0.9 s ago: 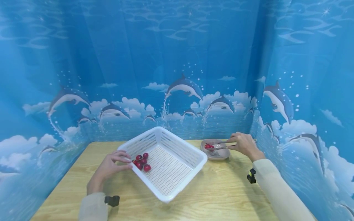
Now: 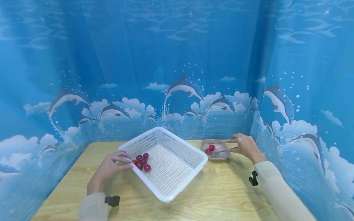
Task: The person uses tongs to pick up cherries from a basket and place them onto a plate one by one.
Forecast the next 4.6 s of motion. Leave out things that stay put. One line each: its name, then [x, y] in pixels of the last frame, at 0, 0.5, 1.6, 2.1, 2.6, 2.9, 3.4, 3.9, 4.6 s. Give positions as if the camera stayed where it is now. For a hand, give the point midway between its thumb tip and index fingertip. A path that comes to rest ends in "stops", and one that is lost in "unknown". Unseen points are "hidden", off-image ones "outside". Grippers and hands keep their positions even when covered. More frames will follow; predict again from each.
metal tongs: [226, 146] [224, 140] [210, 135] [198, 135] [187, 137] [186, 137] [182, 139] [175, 142] [169, 145]
right hand: [228, 148] [223, 141] [206, 137] [198, 136] [187, 138] [184, 139] [179, 140] [176, 142] [172, 144]

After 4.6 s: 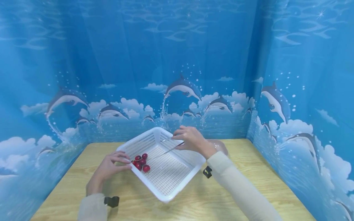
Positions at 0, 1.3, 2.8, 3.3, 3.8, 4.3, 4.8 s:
metal tongs: [168, 145] [157, 152] [153, 155] [155, 151] [159, 148] [166, 145] [173, 143]
dark red cherry: [146, 168] [146, 168] [143, 166] [144, 161] [147, 157] [151, 153] [155, 150]
right hand: [171, 144] [159, 151] [154, 154] [158, 150] [162, 147] [169, 144] [175, 142]

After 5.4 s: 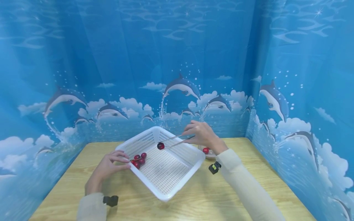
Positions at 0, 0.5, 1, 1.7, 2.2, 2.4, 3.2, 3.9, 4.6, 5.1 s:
metal tongs: [179, 140] [181, 139] [183, 140] [194, 137] [206, 136] [211, 136] [216, 136] [208, 134] [202, 134] [215, 139]
dark red cherry: [160, 145] [164, 145] [165, 144] [176, 141] [187, 140] [192, 140] [196, 140] [196, 140] [192, 137] [203, 139]
right hand: [181, 140] [184, 140] [186, 140] [198, 138] [210, 137] [214, 137] [218, 138] [209, 135] [203, 135] [216, 139]

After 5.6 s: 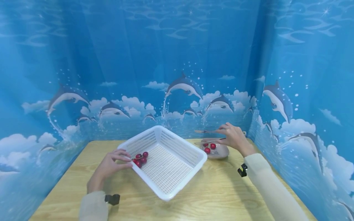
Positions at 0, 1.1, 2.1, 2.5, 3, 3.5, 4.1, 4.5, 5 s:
metal tongs: [215, 135] [179, 138] [157, 146] [153, 151] [150, 155] [150, 156] [152, 152] [154, 149] [158, 148]
right hand: [215, 137] [181, 137] [161, 145] [155, 148] [152, 152] [153, 154] [153, 150] [156, 147] [161, 146]

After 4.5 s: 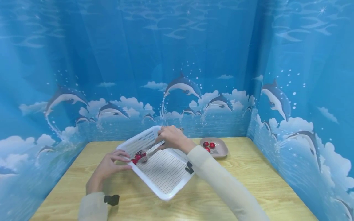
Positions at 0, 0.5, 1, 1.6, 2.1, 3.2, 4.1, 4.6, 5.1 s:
metal tongs: [153, 149] [157, 148] [161, 147] [172, 144] [180, 141] [199, 139] [219, 135] [229, 141] [232, 144]
red cherry: [142, 154] [143, 155] [146, 153] [156, 150] [163, 146] [182, 142] [202, 136] [212, 141] [217, 145]
right hand: [156, 147] [160, 146] [165, 145] [175, 143] [183, 141] [203, 139] [225, 136] [233, 142] [235, 145]

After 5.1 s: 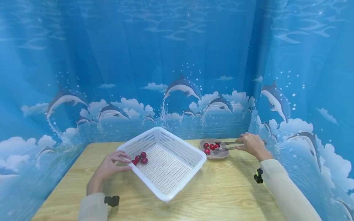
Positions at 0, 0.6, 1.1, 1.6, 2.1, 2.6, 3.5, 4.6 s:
metal tongs: [232, 145] [233, 147] [232, 143] [221, 136] [205, 136] [194, 138] [178, 143] [163, 149]
right hand: [235, 146] [236, 147] [235, 144] [220, 137] [206, 137] [197, 137] [179, 142] [167, 146]

